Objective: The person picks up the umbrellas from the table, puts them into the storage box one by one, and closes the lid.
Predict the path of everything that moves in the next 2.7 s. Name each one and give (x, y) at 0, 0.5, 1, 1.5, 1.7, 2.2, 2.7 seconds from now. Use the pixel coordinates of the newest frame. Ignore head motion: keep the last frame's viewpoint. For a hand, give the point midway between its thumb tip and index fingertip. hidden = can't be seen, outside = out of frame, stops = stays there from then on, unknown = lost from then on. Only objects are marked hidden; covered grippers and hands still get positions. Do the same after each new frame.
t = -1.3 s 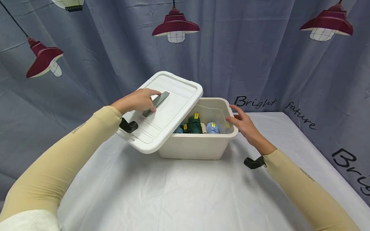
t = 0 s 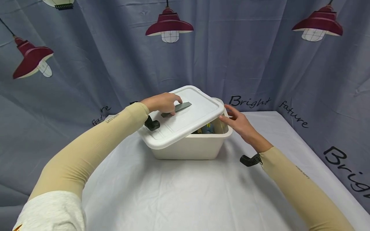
left hand: (183, 108) (185, 108) (171, 116) (170, 134) (168, 133) (164, 128) (159, 123)
right hand: (227, 110) (219, 110) (217, 113) (217, 114) (218, 115) (223, 121) (221, 129)

